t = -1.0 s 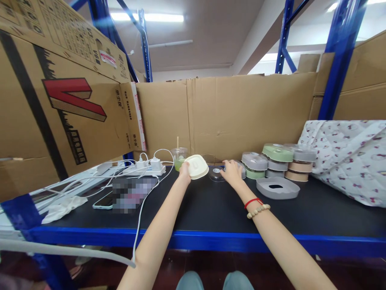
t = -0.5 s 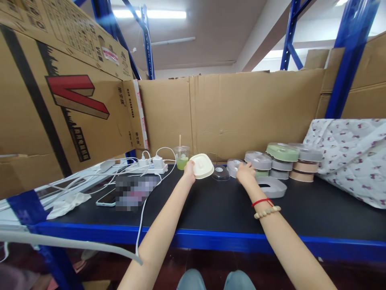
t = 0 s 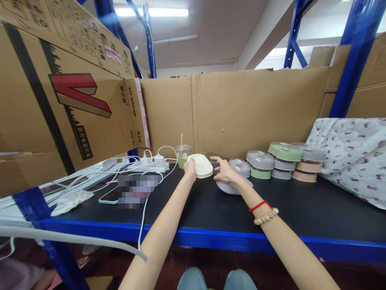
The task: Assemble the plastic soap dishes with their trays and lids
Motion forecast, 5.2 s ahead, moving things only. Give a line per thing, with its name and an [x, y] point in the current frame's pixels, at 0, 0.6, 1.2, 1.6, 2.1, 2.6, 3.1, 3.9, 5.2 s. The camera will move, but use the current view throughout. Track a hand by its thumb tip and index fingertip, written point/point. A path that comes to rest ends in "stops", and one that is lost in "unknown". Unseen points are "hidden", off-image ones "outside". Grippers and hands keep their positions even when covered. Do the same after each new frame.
cream soap dish tray: [201, 166] [205, 169] [217, 176] [212, 163] [210, 161] hidden hidden hidden hidden
gray soap dish base: [232, 186] [222, 184] [218, 177] [214, 162] [211, 162] [205, 173] [206, 174] [209, 172] hidden
clear soap dish lid: hidden hidden hidden hidden hidden [218, 170] [220, 167] [210, 164] hidden
left hand: [193, 160]/[193, 159] [210, 151]/[213, 161] [217, 165]/[218, 168] [210, 153]/[208, 158] [208, 153]/[206, 158] [199, 164]/[197, 164] [198, 164]/[199, 168] [202, 161]/[205, 165] [199, 164]/[198, 166]
right hand: [214, 182]/[208, 160] [219, 160]/[217, 142] [220, 153]/[224, 144] [210, 157]/[212, 159] [210, 160]/[211, 162] [216, 178]/[215, 164] [214, 166]/[212, 162] [208, 164]/[209, 161] unknown

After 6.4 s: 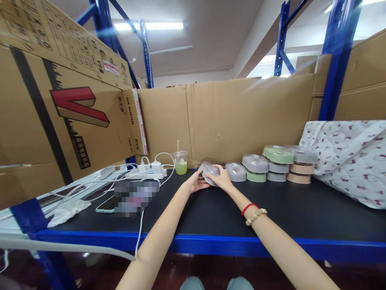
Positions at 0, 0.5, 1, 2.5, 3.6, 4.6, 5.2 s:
cream soap dish tray: hidden hidden hidden [184, 183] [174, 185] stops
gray soap dish base: [210, 176] [199, 174] [197, 172] [195, 180] [202, 181] [199, 183] [199, 183]
clear soap dish lid: [210, 169] [211, 167] [214, 171] [218, 176] [218, 176] hidden hidden
gray soap dish base: [237, 175] [237, 175] [237, 175] [237, 175] [232, 174] [202, 165] [199, 163]
clear soap dish lid: [236, 168] [236, 168] [236, 168] [236, 168] [232, 168] [207, 160] [217, 174]
left hand: [201, 169]/[206, 176] [190, 168]/[196, 169] [188, 163]/[194, 169] [178, 172]/[175, 166] [201, 176]/[202, 182] [201, 157]/[208, 157] [186, 159]/[194, 157]
right hand: [204, 175]/[210, 167] [207, 169]/[212, 165] [204, 173]/[203, 166] [195, 191]/[193, 184] [228, 173]/[229, 166] [209, 160]/[208, 155] [213, 175]/[212, 172]

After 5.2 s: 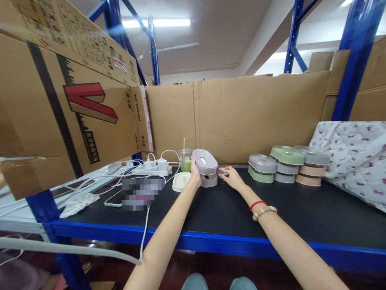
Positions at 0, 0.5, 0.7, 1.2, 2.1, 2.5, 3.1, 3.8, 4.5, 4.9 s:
gray soap dish base: [205, 161] [214, 160] [222, 156] [215, 161] [212, 170] [216, 170] stops
clear soap dish lid: [223, 173] hidden hidden hidden [240, 174] [240, 174] [237, 173] [235, 172] stops
cream soap dish tray: [203, 160] [207, 161] [209, 162] [184, 169] [199, 177] [201, 174] [205, 171] [195, 172] stops
left hand: [192, 156]/[200, 156] [214, 155]/[215, 158] [204, 153]/[210, 156] [180, 162]/[178, 161] [190, 172]/[189, 168] [210, 182]/[204, 175] [212, 179]/[207, 172] [209, 173]/[211, 165] [212, 179]/[219, 173] [213, 177]/[218, 173]
right hand: [219, 174]/[217, 171] [207, 169]/[213, 157] [220, 159]/[218, 158] [206, 169]/[213, 169] [209, 174]/[212, 173] [215, 174]/[215, 173] [223, 174]/[220, 171] [233, 173]/[233, 169] [230, 174]/[232, 169] [229, 176]/[230, 170]

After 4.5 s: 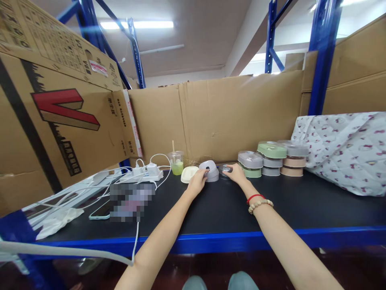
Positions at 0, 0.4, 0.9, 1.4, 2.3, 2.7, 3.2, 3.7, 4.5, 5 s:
gray soap dish base: [250, 163] [250, 163] [250, 163] [250, 163] [250, 163] [250, 163] [249, 162] [223, 153] [197, 162] [199, 160]
clear soap dish lid: [250, 156] [250, 156] [250, 156] [250, 156] [250, 156] [250, 156] [249, 156] [225, 148] [227, 159] [226, 169]
left hand: [204, 179]/[210, 173] [204, 177]/[209, 173] [205, 177]/[212, 172] [206, 177]/[210, 172] [197, 174]/[192, 173] [197, 172]/[193, 169] [200, 170]/[200, 165] [207, 163]/[203, 158] [187, 159]/[195, 157] [190, 157]/[199, 155]
right hand: [222, 173]/[223, 168] [220, 174]/[221, 169] [221, 176]/[225, 168] [220, 176]/[220, 168] [223, 177]/[223, 168] [225, 166]/[225, 162] [242, 165]/[245, 156] [222, 159]/[226, 152] [219, 162]/[226, 155] [213, 159]/[216, 153]

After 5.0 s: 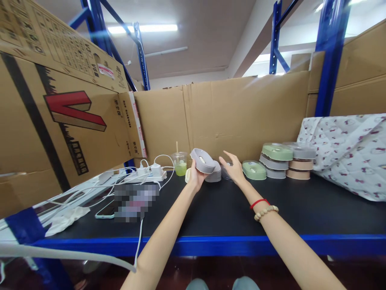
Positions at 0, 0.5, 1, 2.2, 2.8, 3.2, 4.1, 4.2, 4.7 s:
gray soap dish base: [203, 161] [208, 158] [218, 154] [211, 166] [214, 164] stops
cream soap dish tray: [202, 160] [201, 154] [192, 160] [196, 172] [189, 173] stops
green soap dish base: [255, 172] [255, 172] [255, 172] [255, 172] [255, 171] [253, 170] [225, 151] [216, 153] [203, 158]
clear soap dish lid: [254, 166] [254, 166] [254, 166] [254, 166] [254, 166] [253, 165] [227, 145] [218, 148] [217, 148]
left hand: [194, 158]/[203, 156] [203, 157]/[206, 153] [195, 161]/[188, 155] [195, 171]/[191, 169] [195, 170]/[195, 163] [194, 170]/[195, 164] [207, 158]/[203, 156] [208, 157]/[206, 156] [203, 155]/[206, 156]
right hand: [217, 161]/[220, 154] [206, 163]/[208, 157] [215, 159]/[219, 159] [212, 169]/[213, 163] [244, 172]/[245, 163] [244, 174]/[251, 165] [229, 152]/[232, 148] [222, 155]/[223, 150] [223, 152]/[220, 151]

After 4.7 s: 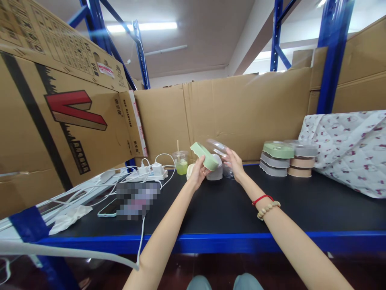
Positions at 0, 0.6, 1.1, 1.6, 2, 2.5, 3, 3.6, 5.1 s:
green soap dish base: [204, 156] [199, 157] [204, 154] [211, 147] [205, 149] [215, 147] [217, 153] [215, 160] [213, 160]
clear soap dish lid: [218, 147] [231, 166] [234, 168] stops
cream soap dish tray: hidden hidden hidden [207, 152] [203, 152] [198, 152] [195, 159] [194, 169] [200, 169]
left hand: [204, 153]/[207, 154] [189, 153]/[202, 156] [202, 152]/[205, 153] [198, 151]/[204, 150] [206, 152]/[207, 150] [193, 151]/[200, 152] [199, 162]/[193, 157] [201, 172]/[191, 166] [198, 166]/[199, 159]
right hand: [224, 150]/[221, 149] [226, 168]/[229, 162] [202, 166]/[202, 156] [214, 153]/[207, 155] [207, 158]/[206, 156] [216, 151]/[212, 154] [212, 160]/[220, 156] [209, 170]/[218, 157] [271, 153]/[272, 154]

